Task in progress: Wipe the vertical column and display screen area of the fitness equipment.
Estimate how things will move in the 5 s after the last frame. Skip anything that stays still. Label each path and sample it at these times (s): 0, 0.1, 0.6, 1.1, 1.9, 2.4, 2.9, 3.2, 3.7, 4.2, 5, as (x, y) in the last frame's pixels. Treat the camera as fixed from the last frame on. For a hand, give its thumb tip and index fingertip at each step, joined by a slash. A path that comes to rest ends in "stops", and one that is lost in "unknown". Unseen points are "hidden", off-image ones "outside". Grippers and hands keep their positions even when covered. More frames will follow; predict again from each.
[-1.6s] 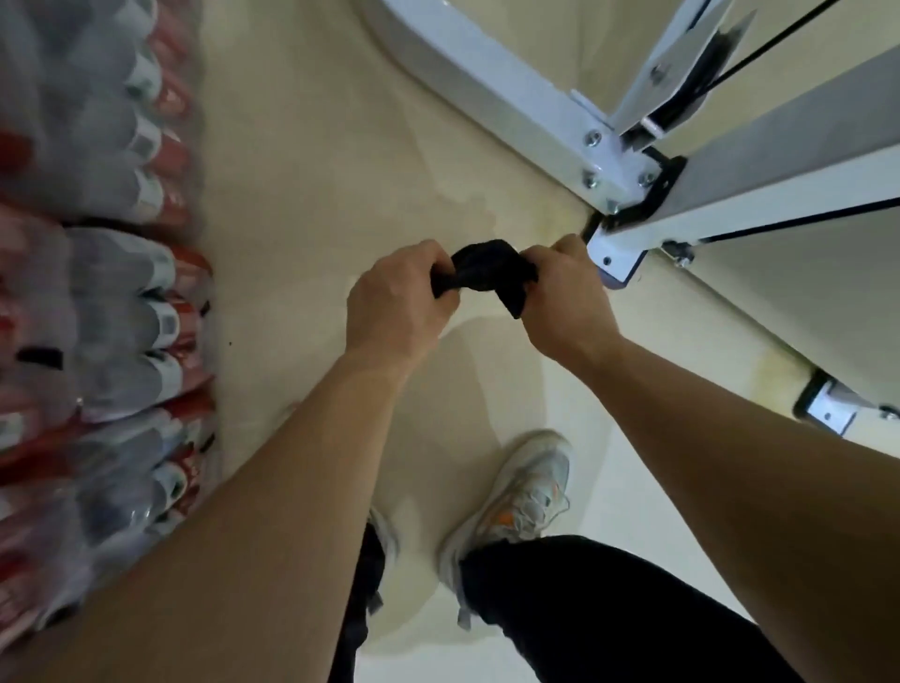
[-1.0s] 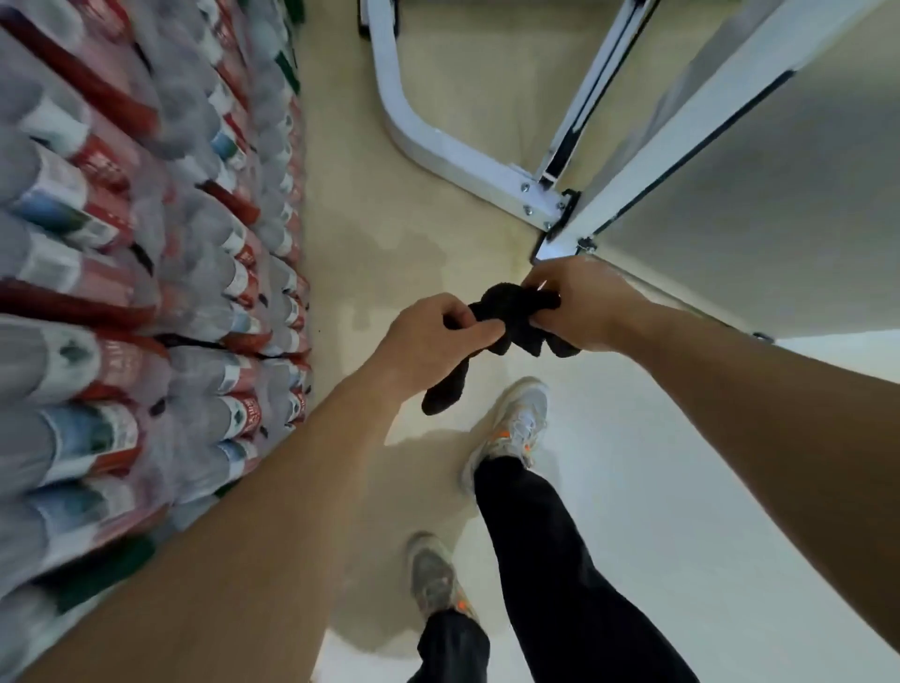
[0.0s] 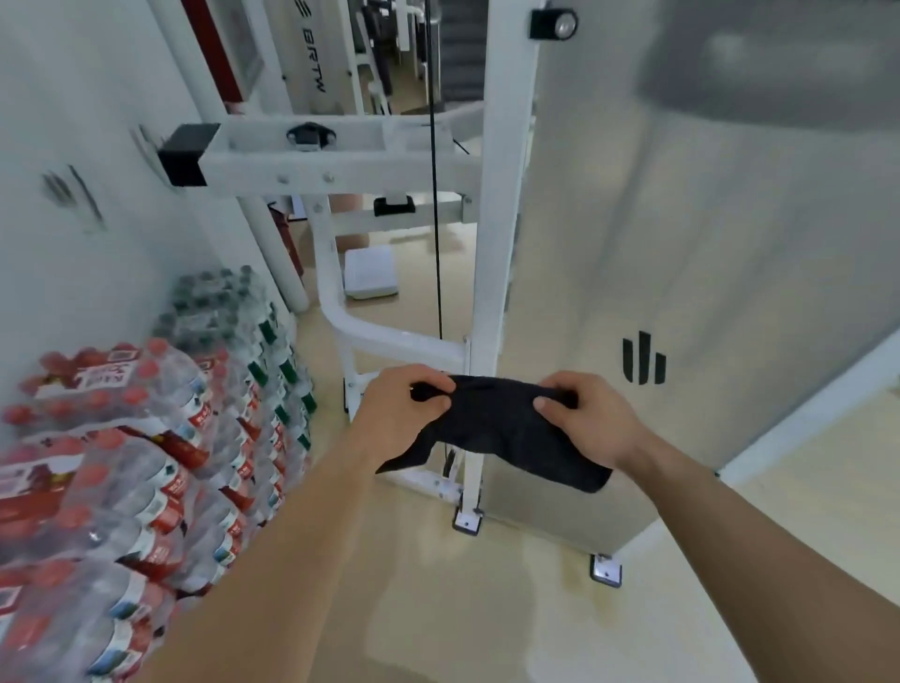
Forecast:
black cleaning cloth: (496, 420) (501, 373) (475, 157) outside outside outside outside outside outside (487, 90) (493, 112)
left hand: (446, 399)/(457, 391) (450, 353)/(461, 342) (439, 121)/(447, 112) outside outside outside outside outside (456, 3)/(508, 4) (445, 74)/(502, 71) (468, 80)/(502, 66)
right hand: (539, 398)/(531, 406) (546, 347)/(536, 350) (525, 118)/(519, 129) outside (545, 9)/outside outside outside (481, 2)/outside (486, 18)/outside (491, 142)/(506, 65) (490, 151)/(518, 87)

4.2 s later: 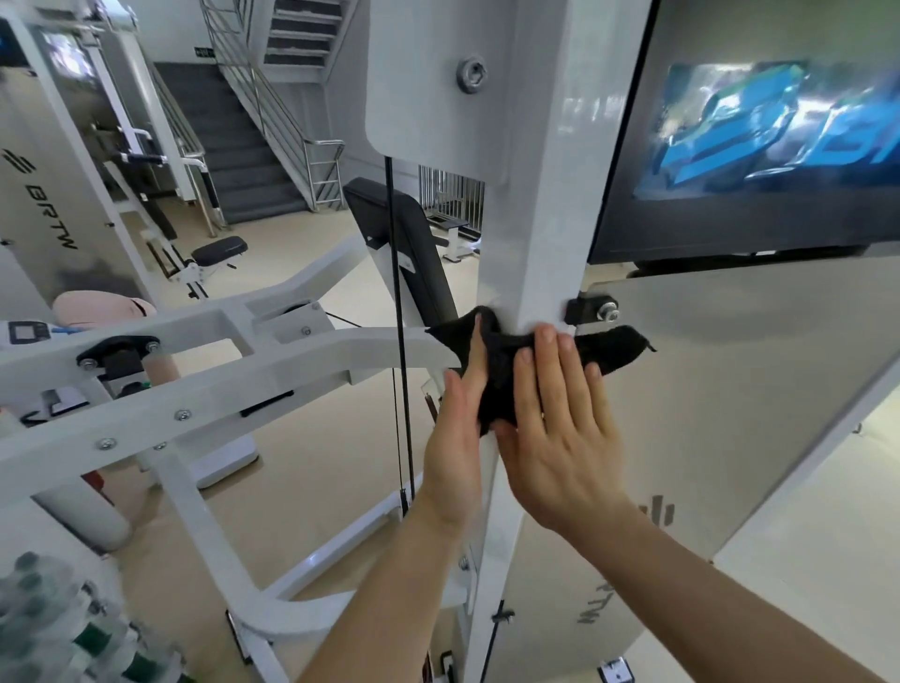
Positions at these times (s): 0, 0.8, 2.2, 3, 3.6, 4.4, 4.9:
black cleaning cloth: (501, 366) (502, 378) (507, 424) (498, 466) (490, 533) (488, 546) (478, 573)
left hand: (462, 372)/(501, 336) (462, 351)/(487, 323) (501, 413)/(470, 363) (491, 475)/(481, 415) (488, 548)/(477, 491) (492, 567)/(480, 517) (471, 596)/(457, 560)
right hand: (507, 408)/(527, 346) (503, 413)/(541, 360) (509, 466)/(530, 401) (504, 494)/(530, 460) (495, 552)/(515, 529) (496, 557)/(512, 533) (480, 583)/(499, 565)

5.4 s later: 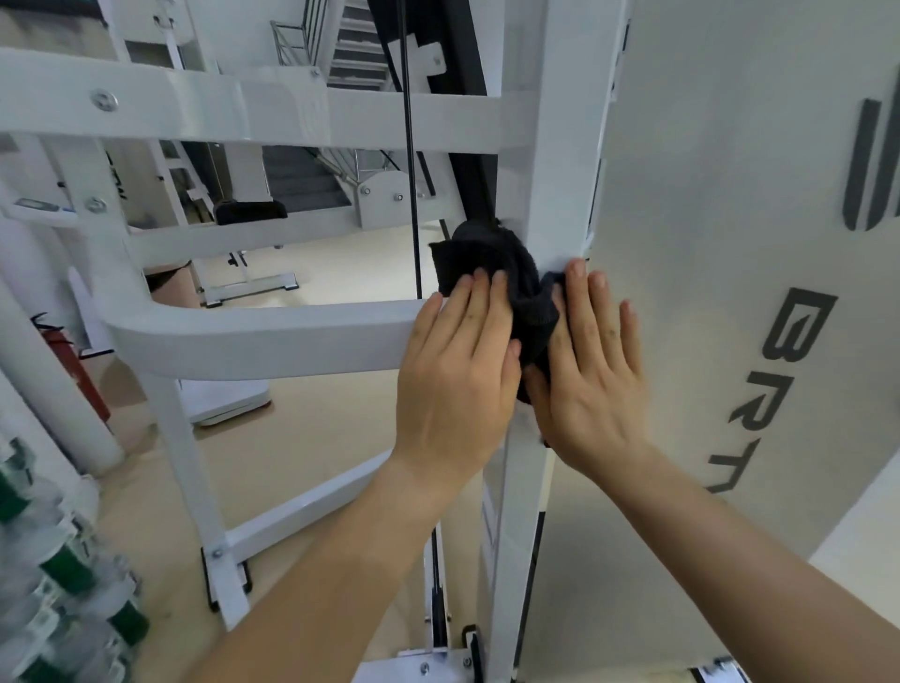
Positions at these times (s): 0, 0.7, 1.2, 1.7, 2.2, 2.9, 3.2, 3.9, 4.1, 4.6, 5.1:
black cleaning cloth: (522, 293) (511, 395) (502, 409) (504, 395) (505, 433) (492, 443) (489, 431) (516, 472) (516, 475) (511, 504) (507, 542)
left hand: (500, 331)/(490, 278) (528, 467)/(508, 399) (490, 440)/(488, 403) (519, 417)/(485, 360) (506, 460)/(512, 404) (487, 478)/(513, 438) (482, 454)/(513, 408) (498, 488)/(502, 437) (505, 480)/(494, 433) (502, 510)/(496, 465) (500, 555)/(493, 507)
right hand: (533, 346)/(566, 281) (532, 405)/(550, 350) (522, 437)/(536, 375) (520, 419)/(533, 361) (518, 462)/(525, 417) (506, 471)/(501, 432) (511, 440)/(509, 396) (553, 472)/(544, 441) (544, 495)/(532, 472) (516, 548)/(521, 502) (519, 566)/(514, 534)

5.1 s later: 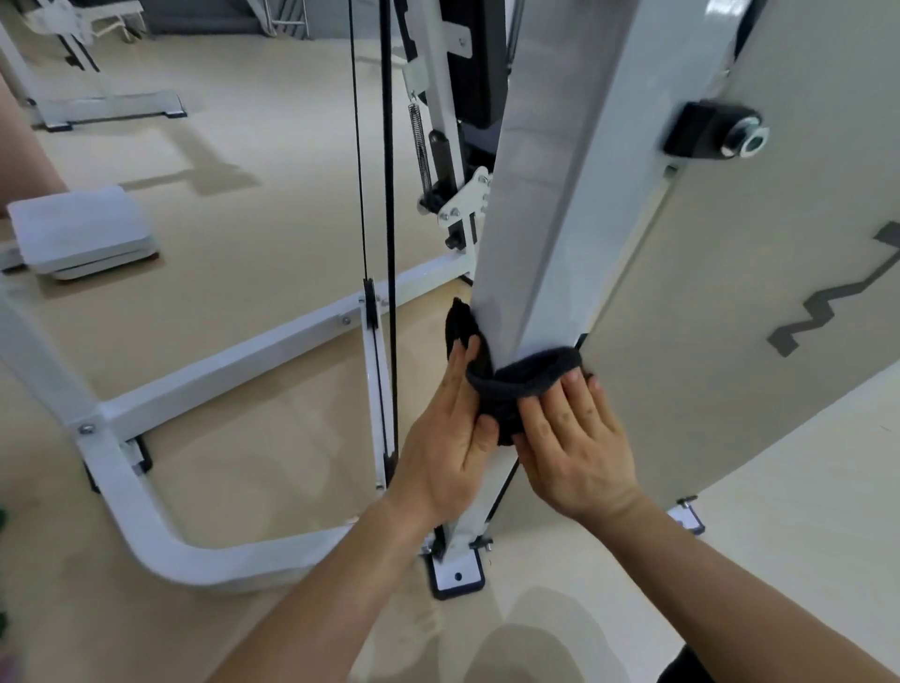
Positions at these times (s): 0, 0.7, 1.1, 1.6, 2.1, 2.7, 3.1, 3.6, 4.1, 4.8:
black cleaning cloth: (506, 384) (490, 423) (499, 393) (484, 461) (481, 469) (477, 487) (463, 515) (458, 526) (467, 518) (449, 600)
left hand: (497, 403)/(481, 340) (498, 437)/(472, 378) (547, 384)/(461, 319) (517, 450)/(453, 394) (513, 457)/(451, 402) (500, 475)/(446, 431) (484, 510)/(438, 467) (476, 520)/(435, 480) (487, 513)/(440, 469) (460, 573)/(448, 565)
right hand: (520, 417)/(526, 369) (513, 464)/(511, 420) (545, 483)/(525, 427) (501, 590)/(500, 572) (517, 561)/(511, 542) (504, 579)/(500, 564) (497, 588)/(503, 584) (476, 608)/(488, 622) (489, 611)/(496, 630) (470, 603)/(454, 579)

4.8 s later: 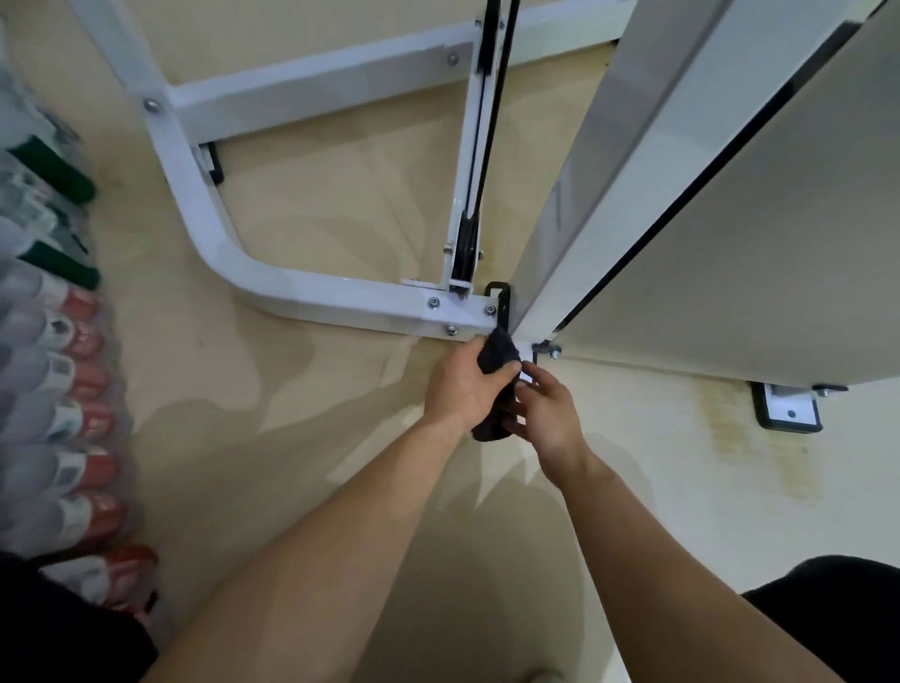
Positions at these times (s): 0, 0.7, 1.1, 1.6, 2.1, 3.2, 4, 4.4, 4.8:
black cleaning cloth: (496, 383) (507, 392) (517, 358) (500, 364) (506, 365) (428, 581) hidden hidden hidden
left hand: (517, 360)/(504, 350) (491, 372)/(487, 368) (508, 354)/(507, 345) (486, 349)/(487, 340) (492, 358)/(494, 350) (391, 562)/(396, 555) unknown
right hand: (519, 392)/(507, 366) (523, 396)/(526, 388) (522, 366)/(533, 360) (514, 370)/(520, 361) (518, 371)/(526, 363) (459, 550)/(462, 547) unknown

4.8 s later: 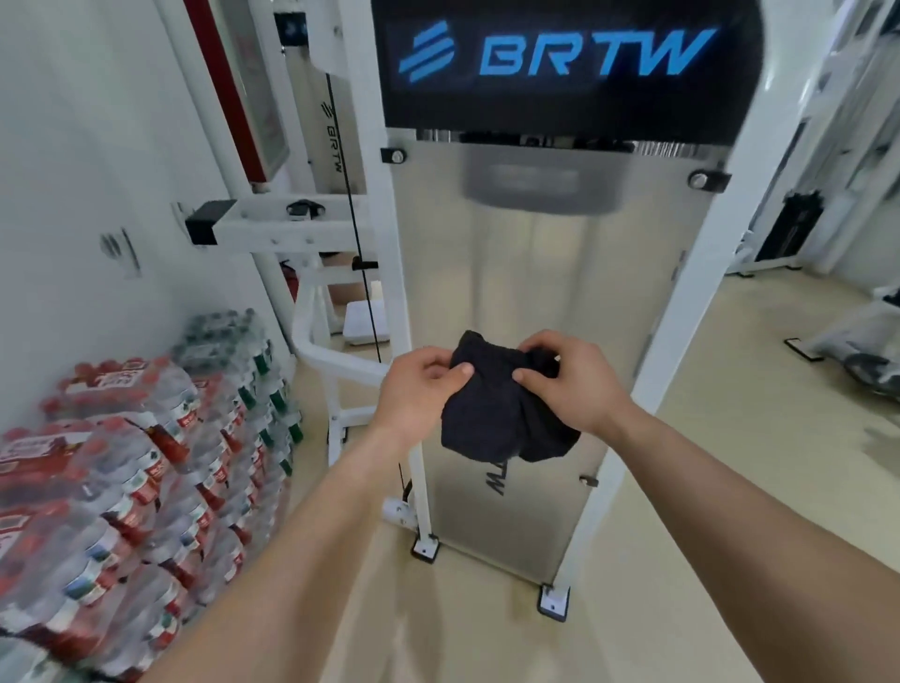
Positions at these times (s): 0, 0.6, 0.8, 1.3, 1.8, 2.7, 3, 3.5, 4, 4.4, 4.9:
black cleaning cloth: (502, 401) (598, 170) (659, 127) (882, 31) (821, 40) outside outside outside outside outside outside
left hand: (466, 365)/(466, 367) (565, 121)/(565, 124) (636, 56)/(629, 62) outside outside outside outside outside outside outside outside
right hand: (518, 374)/(516, 364) (624, 127)/(623, 102) (702, 67)/(697, 36) outside (835, 32)/outside outside outside outside outside outside outside

